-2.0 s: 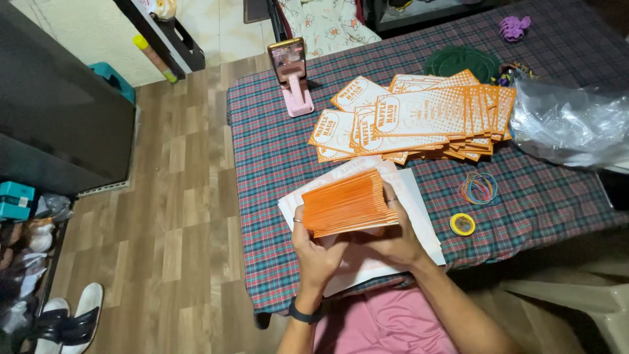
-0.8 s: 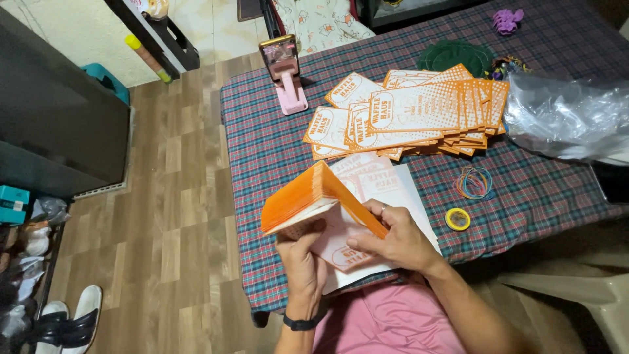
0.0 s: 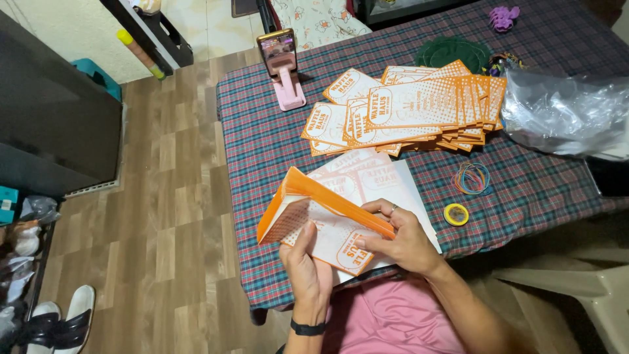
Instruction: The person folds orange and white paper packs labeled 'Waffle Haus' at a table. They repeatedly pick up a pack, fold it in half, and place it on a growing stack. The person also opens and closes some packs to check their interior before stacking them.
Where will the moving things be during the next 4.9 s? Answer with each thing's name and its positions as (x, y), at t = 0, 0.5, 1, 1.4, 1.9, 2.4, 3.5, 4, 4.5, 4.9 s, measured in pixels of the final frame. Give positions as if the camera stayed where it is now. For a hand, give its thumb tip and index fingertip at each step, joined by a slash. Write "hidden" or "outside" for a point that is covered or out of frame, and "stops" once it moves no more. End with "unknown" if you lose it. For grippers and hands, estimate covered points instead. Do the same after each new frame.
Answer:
thick stack of orange and white Waffle Haus packs: (322, 216) (333, 223) (345, 229) (346, 219) (352, 197) (351, 199) (352, 228) (353, 251) (363, 253) (361, 243)
left hand: (313, 223)/(304, 207) (318, 224)/(313, 213) (300, 233)/(291, 223) (300, 226)/(289, 215) (310, 217)/(296, 186) (309, 220)/(298, 195) (314, 263)/(298, 207) (321, 257)/(312, 219) (321, 272)/(298, 200) (320, 251)/(318, 227)
right hand: (358, 244)/(358, 215) (366, 242)/(367, 214) (380, 237)/(378, 211) (379, 228)/(377, 201) (387, 208)/(381, 179) (379, 210)/(377, 188) (391, 237)/(388, 217) (390, 251)/(383, 229) (397, 245)/(387, 222) (397, 233)/(388, 207)

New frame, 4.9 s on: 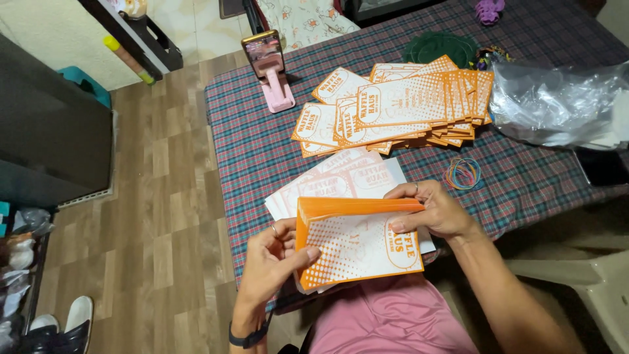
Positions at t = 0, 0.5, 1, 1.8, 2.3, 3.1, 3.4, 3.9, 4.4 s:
thick stack of orange and white Waffle Haus packs: (358, 242) (359, 245) (359, 249) (325, 222) (341, 225) (343, 237) (343, 235) (328, 244) (332, 240)
purple rubber band: hidden hidden hidden (471, 168) (463, 165) (464, 165) (459, 156) hidden hidden
left hand: (316, 252)/(314, 228) (319, 261)/(313, 236) (320, 244)/(315, 230) (290, 246)/(277, 226) (304, 253)/(294, 238) (306, 260)/(298, 244) (307, 258)/(298, 241) (305, 258)/(297, 242) (351, 266)/(312, 209)
right hand: (393, 230)/(384, 204) (391, 235)/(381, 211) (392, 237)/(379, 214) (493, 154)/(497, 152) (474, 154)/(472, 133) (469, 157)/(465, 141) (448, 155)/(475, 134) (342, 237)/(340, 218) (349, 230)/(342, 220)

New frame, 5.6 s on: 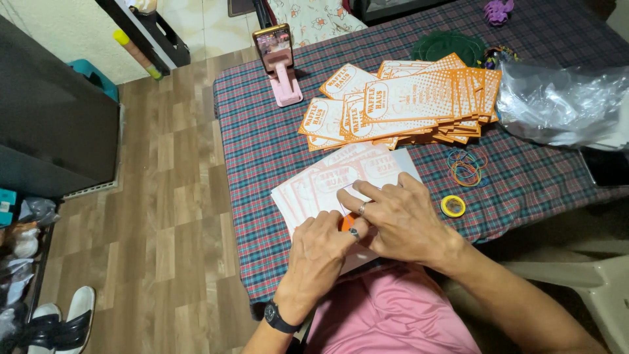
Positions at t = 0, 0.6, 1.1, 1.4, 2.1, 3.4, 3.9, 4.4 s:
thick stack of orange and white Waffle Haus packs: (348, 224) (353, 224) (372, 214) (373, 212) (351, 202) (318, 176) (257, 130) (260, 151)
purple rubber band: (346, 189) (342, 188) (368, 208) (375, 200) (354, 211) (314, 178) (254, 130) (260, 152)
left hand: (335, 227)/(357, 223) (331, 230)/(340, 239) (335, 222)/(345, 223) (339, 226)/(342, 219) (330, 206)/(313, 191) (300, 215)/(297, 205) (227, 156)/(229, 154) (240, 168)/(235, 163)
right hand: (359, 224)/(342, 194) (358, 237)/(335, 193) (382, 227)/(377, 177) (409, 200)/(385, 176) (384, 202)/(390, 168) (335, 176)/(339, 161) (272, 127)/(281, 129) (438, 122)/(420, 102)

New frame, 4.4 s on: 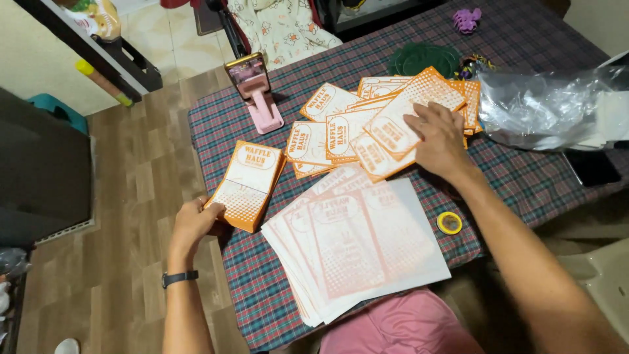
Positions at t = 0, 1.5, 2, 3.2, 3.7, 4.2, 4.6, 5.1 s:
loose bunch of orange and white Waffle Haus packs: (401, 130) (383, 147) (364, 115) (355, 122) (389, 143) (341, 139) (375, 138) (336, 147)
left hand: (226, 206)/(220, 200) (411, 155)/(404, 139) (344, 134)/(370, 104) (347, 134)/(358, 121) (407, 162)/(388, 138) (333, 131)/(339, 125) (384, 144)/(383, 137) (330, 140)/(342, 115)
right hand: (424, 139)/(404, 120) (427, 150)/(422, 147) (413, 151)/(407, 152) (404, 165)/(399, 139) (425, 127)/(404, 128) (426, 146)/(419, 123) (444, 140)/(417, 138) (418, 151)/(409, 150)

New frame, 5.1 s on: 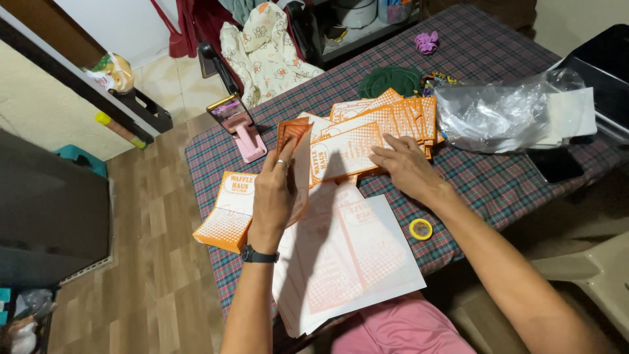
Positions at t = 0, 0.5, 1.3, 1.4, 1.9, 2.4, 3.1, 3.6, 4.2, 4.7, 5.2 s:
loose bunch of orange and white Waffle Haus packs: (295, 167) (331, 162) (322, 157) (331, 155) (299, 182) (346, 167) (279, 181) (305, 198) (250, 201) (262, 202) (327, 181)
left hand: (289, 162)/(296, 140) (356, 184)/(335, 157) (316, 162)/(330, 148) (332, 162)/(341, 153) (291, 166)/(288, 133) (362, 185)/(347, 161) (270, 163)/(270, 130) (298, 179)/(295, 161) (222, 196)/(234, 175) (240, 194)/(252, 172) (344, 210)/(323, 174)
right hand: (383, 164)/(375, 163) (357, 158)/(346, 162) (408, 142)/(387, 147) (397, 151)/(369, 153) (394, 154)/(388, 144) (357, 165)/(351, 168) (435, 135)/(432, 138) (344, 150)/(333, 130) (376, 159)/(350, 152) (379, 156)/(379, 157) (355, 163)/(340, 167)

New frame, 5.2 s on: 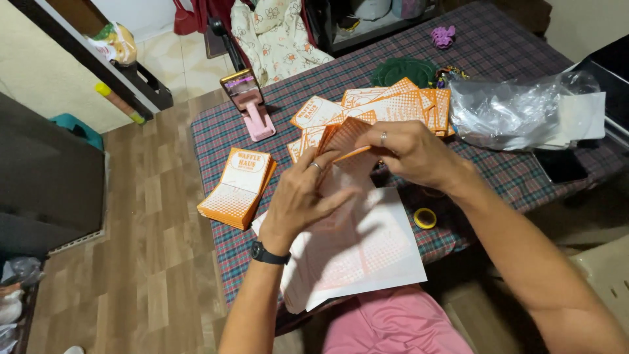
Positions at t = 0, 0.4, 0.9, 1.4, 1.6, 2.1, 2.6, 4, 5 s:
loose bunch of orange and white Waffle Haus packs: (342, 162) (281, 183) (351, 169) (288, 169) (270, 172) (341, 179) (280, 184) (274, 181) (282, 181)
left hand: (356, 193)/(339, 155) (268, 172)/(270, 155) (354, 177)/(345, 152) (280, 155)/(278, 158) (256, 165)/(255, 164) (342, 172)/(331, 172) (263, 173)/(249, 144) (255, 170)/(220, 140) (269, 168)/(268, 162)
right hand: (370, 147)/(356, 150) (390, 148)/(383, 146) (346, 159)/(353, 153) (378, 162)/(356, 150) (394, 148)/(389, 149) (358, 137)/(341, 128) (375, 156)/(362, 152) (429, 138)/(424, 139) (411, 138)/(401, 132)

